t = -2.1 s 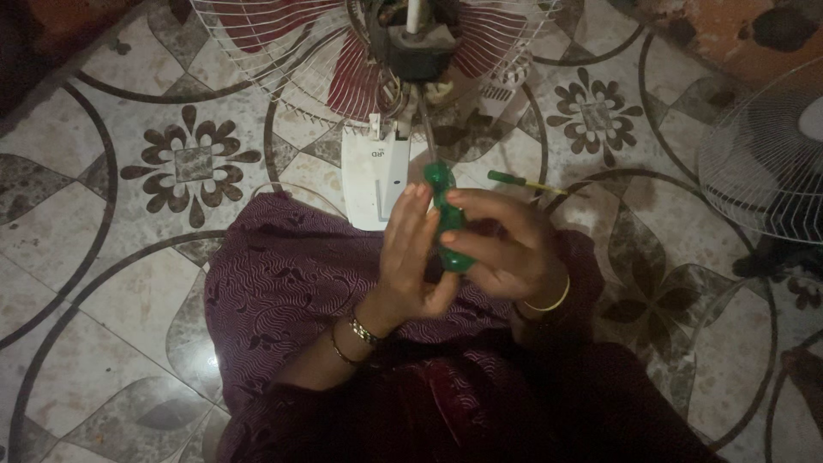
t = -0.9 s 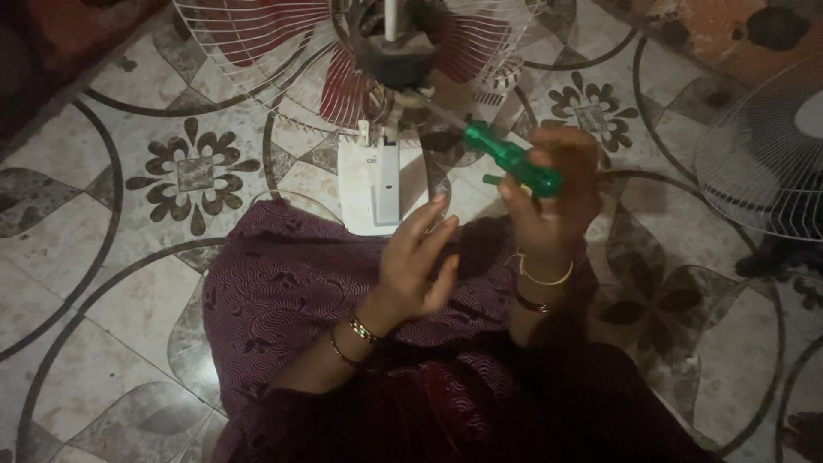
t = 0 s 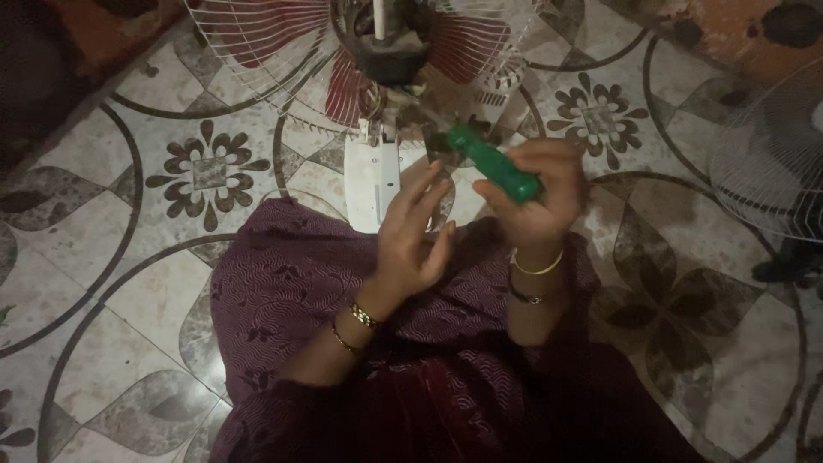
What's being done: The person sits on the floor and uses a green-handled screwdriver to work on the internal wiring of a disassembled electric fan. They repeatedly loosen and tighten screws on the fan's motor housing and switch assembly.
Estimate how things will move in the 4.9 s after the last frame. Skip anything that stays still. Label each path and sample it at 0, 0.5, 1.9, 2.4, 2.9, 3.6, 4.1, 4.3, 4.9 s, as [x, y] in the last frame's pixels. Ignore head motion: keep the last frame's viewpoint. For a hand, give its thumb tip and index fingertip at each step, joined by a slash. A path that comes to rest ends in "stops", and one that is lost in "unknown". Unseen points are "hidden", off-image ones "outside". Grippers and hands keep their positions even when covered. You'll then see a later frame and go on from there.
large green-handled screwdriver: [468, 144] [421, 169] [435, 162] [397, 145] [402, 159] [402, 161] [418, 165] [414, 163] [411, 158]
left hand: [447, 221]/[443, 181] [411, 176]/[406, 143] [410, 134]/[384, 123] [413, 134]/[387, 120] [414, 134]/[385, 125] [393, 135]/[388, 131] [412, 138]/[389, 123] [410, 140]/[387, 120] [398, 136]/[384, 126]
right hand: [476, 188]/[518, 162] [412, 223]/[426, 203] [451, 232]/[439, 180] [380, 178]/[389, 177] [404, 213]/[410, 210] [387, 239]/[382, 250] [394, 237]/[408, 212] [406, 254]/[404, 208] [411, 239]/[405, 196]

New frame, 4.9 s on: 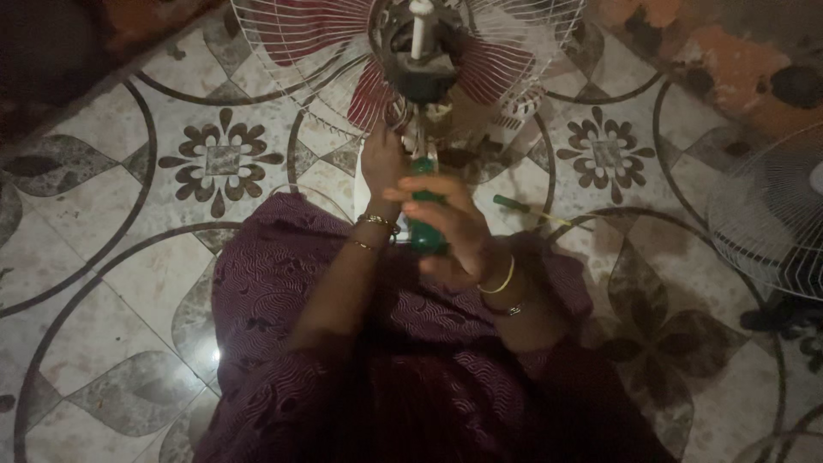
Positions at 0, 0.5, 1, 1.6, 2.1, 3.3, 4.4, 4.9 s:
large green-handled screwdriver: [424, 177] [447, 169] [457, 180] [425, 188] [422, 190] [412, 187] [411, 172] [413, 174]
table fan with red blades: [419, 82] [419, 81] [417, 85] [419, 85] [420, 85] [417, 82] [399, 77] [399, 77]
left hand: [407, 149]/[394, 138] [424, 150]/[400, 139] [422, 152]/[400, 142] [405, 159]/[397, 144] [400, 157]/[394, 141] [419, 155]/[395, 145] [410, 291]/[401, 234] [405, 285]/[407, 215]
right hand: [415, 256]/[415, 214] [459, 267]/[453, 202] [467, 268]/[469, 212] [393, 282]/[403, 235] [402, 282]/[421, 231] [401, 286]/[390, 232] [401, 251]/[419, 169] [414, 239]/[424, 206]

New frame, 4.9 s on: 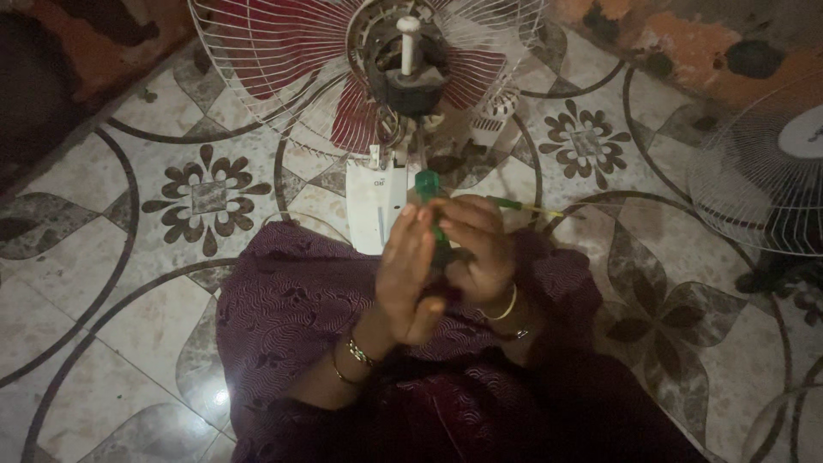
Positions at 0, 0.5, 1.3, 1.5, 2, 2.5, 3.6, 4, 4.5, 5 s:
large green-handled screwdriver: [427, 188] [407, 193] [410, 194] [416, 193] [416, 195] [420, 196] [425, 193] [431, 192] [426, 193] [423, 194]
left hand: [436, 297]/[428, 229] [431, 268]/[388, 256] [438, 274]/[401, 255] [432, 269]/[425, 254] [438, 272]/[413, 252] [446, 275]/[413, 257] [449, 276]/[424, 257] [452, 278]/[462, 262] [440, 285]/[444, 272] [445, 284]/[421, 270]
right hand: [435, 250]/[441, 217] [412, 257]/[425, 236] [411, 261]/[418, 232] [419, 262]/[431, 228] [413, 254]/[426, 226] [417, 251]/[422, 223] [420, 260]/[427, 219] [430, 238]/[431, 210] [429, 252]/[430, 214] [420, 251]/[428, 219]

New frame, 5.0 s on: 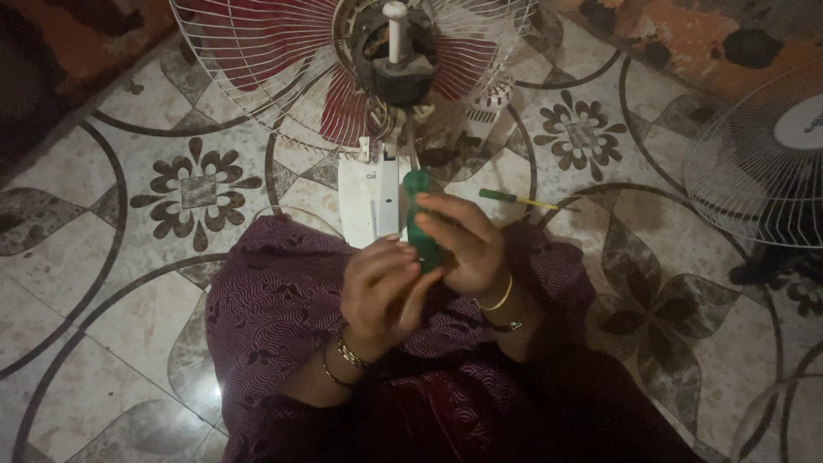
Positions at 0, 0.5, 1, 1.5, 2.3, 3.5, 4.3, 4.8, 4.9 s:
left hand: [439, 278]/[414, 264] [446, 278]/[417, 255] [451, 272]/[421, 253] [459, 277]/[455, 264] [455, 274]/[432, 255] [437, 267]/[416, 255] stops
right hand: [413, 245]/[421, 213] [414, 248]/[426, 215] [411, 254]/[418, 214] [427, 266]/[424, 214] [415, 255]/[416, 210] [430, 255]/[423, 240] [425, 252]/[436, 237] [417, 265]/[424, 240] [417, 265]/[426, 237]

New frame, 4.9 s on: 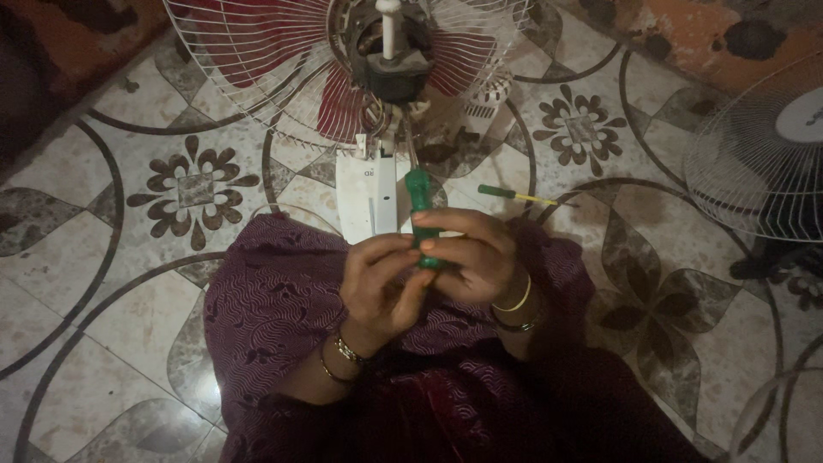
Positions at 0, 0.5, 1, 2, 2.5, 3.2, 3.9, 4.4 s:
left hand: [436, 267]/[414, 250] [432, 272]/[410, 252] [429, 265]/[411, 251] [432, 266]/[416, 250] [431, 265]/[415, 249] [435, 271]/[414, 250] [433, 272]/[414, 246] [435, 267]/[431, 257]
right hand: [416, 263]/[425, 235] [421, 263]/[425, 238] [433, 267]/[435, 240] [434, 263]/[430, 236] [425, 263]/[434, 237] [433, 272]/[445, 243] [434, 252]/[423, 238] [431, 248]/[436, 231]

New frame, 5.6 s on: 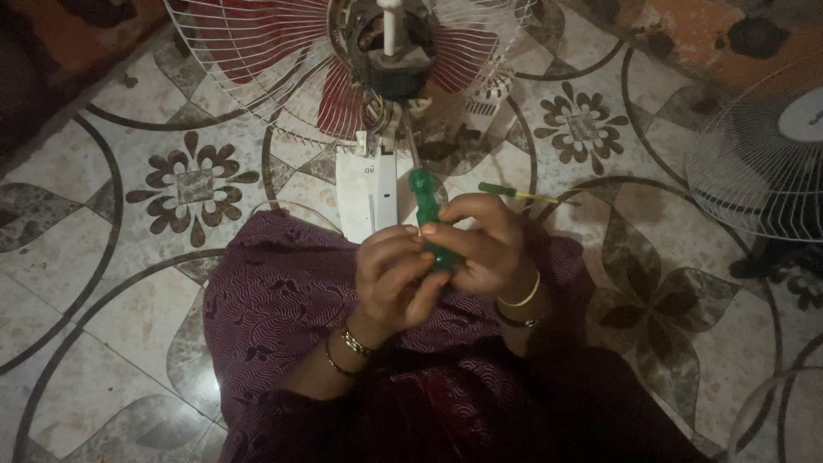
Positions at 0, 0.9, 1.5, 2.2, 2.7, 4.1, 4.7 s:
large green-handled screwdriver: [422, 185] [427, 184] [430, 183] [421, 182] [412, 183] [434, 183] [442, 185]
left hand: [448, 271]/[427, 257] [442, 272]/[431, 256] [443, 279]/[435, 251] [464, 300]/[431, 256] [444, 290]/[400, 257] [577, 338]/[592, 324] [584, 348]/[591, 337]
right hand: [417, 256]/[428, 226] [421, 234]/[428, 211] [439, 270]/[445, 245] [425, 247]/[438, 228] [414, 271]/[419, 239] [414, 227]/[432, 194] [412, 250]/[436, 212]

